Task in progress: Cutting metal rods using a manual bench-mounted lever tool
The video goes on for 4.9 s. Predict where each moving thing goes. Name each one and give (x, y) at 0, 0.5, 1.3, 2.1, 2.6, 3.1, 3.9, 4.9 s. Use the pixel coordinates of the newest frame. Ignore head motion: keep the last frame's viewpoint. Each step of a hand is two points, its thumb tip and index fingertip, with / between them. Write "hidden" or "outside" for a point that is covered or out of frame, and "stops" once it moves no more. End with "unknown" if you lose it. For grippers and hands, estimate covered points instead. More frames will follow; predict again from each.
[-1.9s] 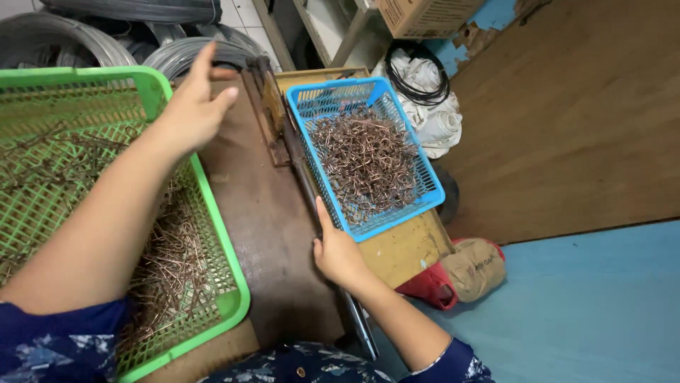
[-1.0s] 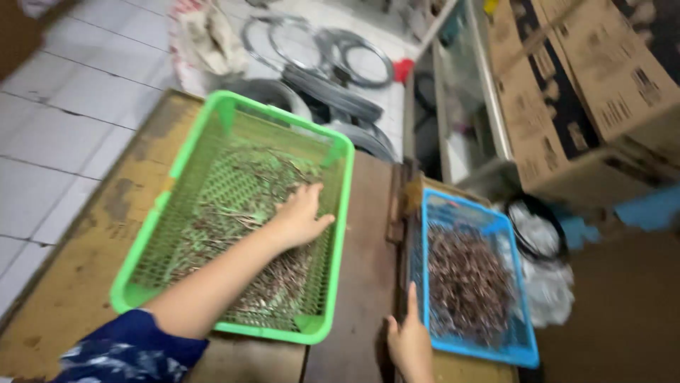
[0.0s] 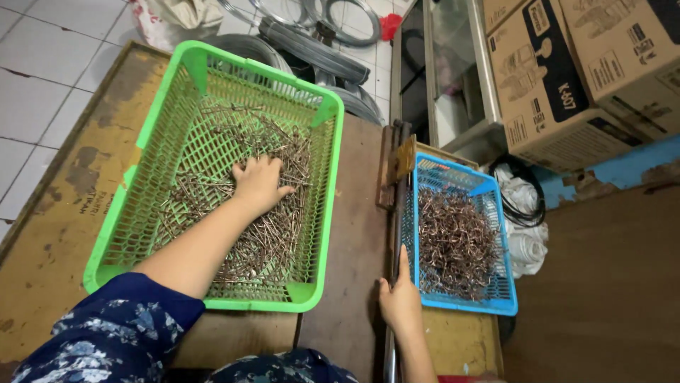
long steel cutter lever: (398, 255) (397, 256) (396, 255) (410, 260) (420, 253) (423, 251) (414, 252) (402, 259)
small bunch of thin copper-colored rods: hidden hidden (289, 172) (364, 175) (351, 171) (360, 168) (390, 178) (401, 175)
left hand: (297, 190)/(280, 169) (297, 182)/(287, 182) (295, 175)/(294, 150) (347, 177)/(351, 175) (351, 179)/(351, 179) (355, 173)/(357, 172) (376, 179)/(379, 172) (441, 258)/(449, 231)
right hand: (384, 282)/(406, 246) (384, 283)/(406, 247) (380, 283)/(403, 245) (394, 283)/(415, 244) (403, 280)/(421, 240) (407, 280)/(423, 243) (398, 279)/(415, 243) (388, 279)/(402, 260)

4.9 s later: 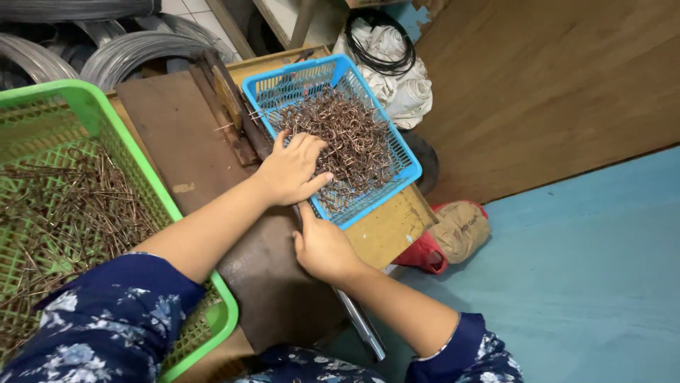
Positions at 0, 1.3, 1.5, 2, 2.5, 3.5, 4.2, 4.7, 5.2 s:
small bunch of thin copper-colored rods: (238, 120) hidden hidden hidden (220, 129) hidden hidden hidden hidden
left hand: (332, 177)/(325, 145) (330, 180)/(330, 153) (329, 180)/(330, 154) (262, 156)/(266, 143) (217, 124)/(221, 122) (185, 189)/(173, 177) (196, 200)/(169, 152) (149, 206)/(112, 188) (129, 239)/(117, 207)
right hand: (295, 235)/(299, 205) (304, 240)/(308, 211) (303, 240)/(307, 211) (296, 243)/(300, 204) (292, 241)/(293, 195) (293, 246)/(295, 197) (291, 240)/(294, 194) (299, 231)/(299, 185) (301, 227)/(300, 184)

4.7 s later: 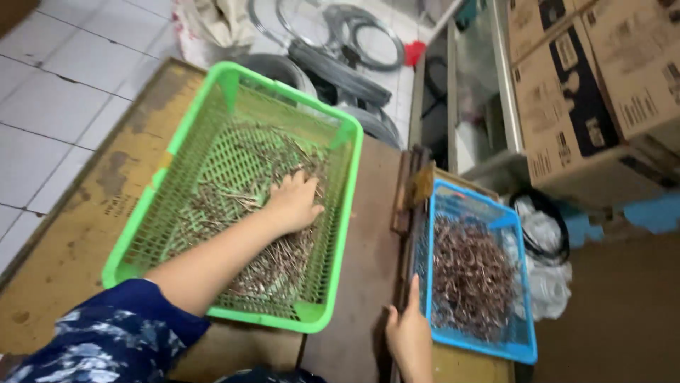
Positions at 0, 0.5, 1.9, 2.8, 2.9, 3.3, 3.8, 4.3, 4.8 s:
long steel cutter lever: (409, 287) (409, 284) (408, 283) (408, 284) (408, 284) (408, 283) (409, 284) (408, 285) (430, 283)
small bunch of thin copper-colored rods: hidden hidden (314, 174) (309, 177) (312, 177) (319, 168) (308, 187) (335, 198) (388, 194)
left hand: (325, 209)/(315, 184) (290, 217)/(300, 195) (307, 167)/(317, 162) (305, 170)/(310, 177) (310, 175)/(315, 178) (316, 174)/(317, 173) (306, 172)/(309, 174) (324, 202)/(324, 193) (364, 194)/(365, 192)
right hand: (391, 310)/(418, 276) (394, 308)/(419, 277) (394, 308)/(417, 277) (393, 310)/(418, 278) (393, 310)/(418, 278) (392, 308)/(417, 277) (393, 309)/(418, 277) (390, 310)/(418, 276) (412, 305)/(432, 268)

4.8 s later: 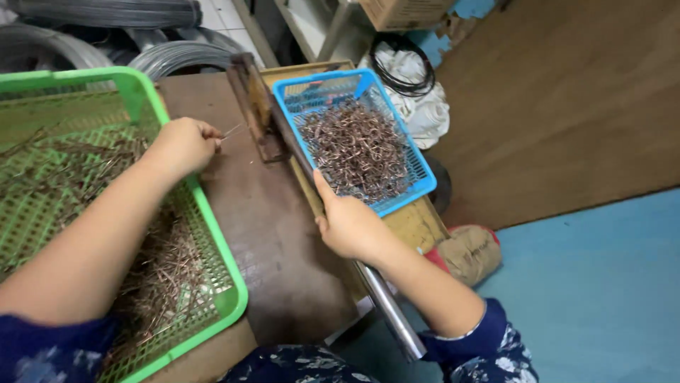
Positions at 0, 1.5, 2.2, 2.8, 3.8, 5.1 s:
long steel cutter lever: (322, 191) (318, 195) (309, 199) (312, 204) (311, 206) (307, 199)
small bunch of thin copper-colored rods: (226, 133) (273, 123) (285, 115) (285, 115) hidden (256, 130)
left hand: (219, 141)/(220, 138) (255, 128)/(251, 127) (242, 120)/(227, 90) (342, 175)/(341, 145) (339, 180)/(343, 152) (247, 131)/(248, 131)
right hand: (317, 223)/(317, 176) (317, 226)/(314, 180) (314, 229)/(309, 189) (309, 234)/(316, 202) (310, 238)/(315, 209) (311, 240)/(312, 194)

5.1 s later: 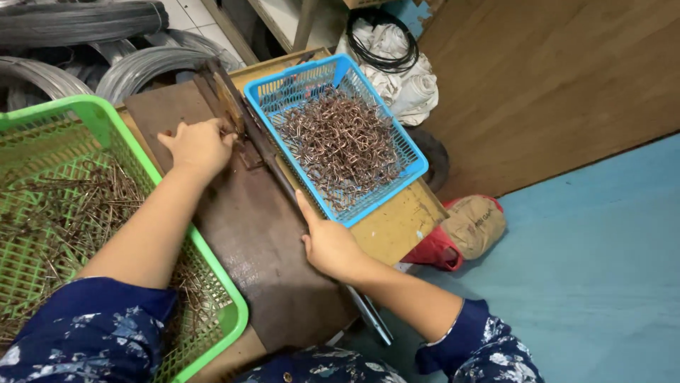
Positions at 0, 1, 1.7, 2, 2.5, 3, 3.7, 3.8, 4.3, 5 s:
small bunch of thin copper-colored rods: hidden hidden hidden hidden hidden hidden (68, 203) (56, 208) (101, 211) (96, 223)
left hand: (227, 136)/(228, 136) (230, 129)/(228, 150) (214, 182)/(178, 127) (162, 214)/(110, 176) (149, 224)/(100, 208) (165, 240)/(153, 245) (67, 211)/(78, 191) (47, 212)/(74, 199) (89, 210)/(111, 200) (81, 213)/(104, 202)
right hand: (305, 240)/(300, 194) (306, 241)/(299, 193) (304, 237)/(298, 193) (307, 236)/(302, 191) (312, 225)/(306, 179) stops

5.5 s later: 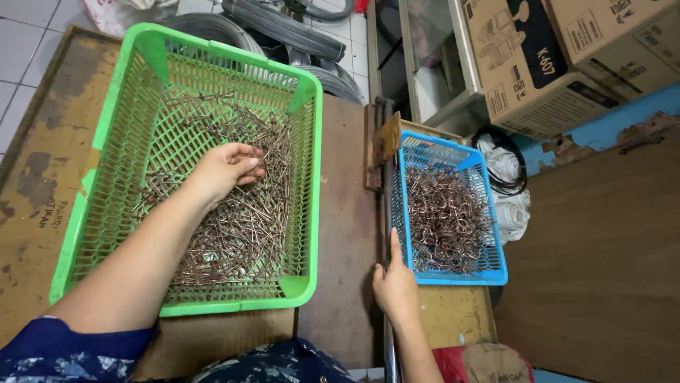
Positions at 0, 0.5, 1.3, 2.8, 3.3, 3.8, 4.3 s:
long steel cutter lever: (388, 238) (389, 237) (430, 233) (391, 243) (390, 243) stops
small bunch of thin copper-colored rods: (258, 160) (304, 154) (350, 153) (393, 159) hidden hidden hidden
left hand: (255, 163)/(262, 155) (295, 161)/(300, 158) (345, 155)/(347, 155) (428, 238)/(442, 221) (432, 241)/(431, 225) (430, 246)/(429, 228) (430, 248)/(437, 226)
right hand: (380, 268)/(397, 229) (378, 268)/(394, 228) (421, 258)/(428, 214) (384, 266)/(389, 246) (380, 267)/(394, 246) (374, 272)/(388, 251) (374, 273)/(388, 252)

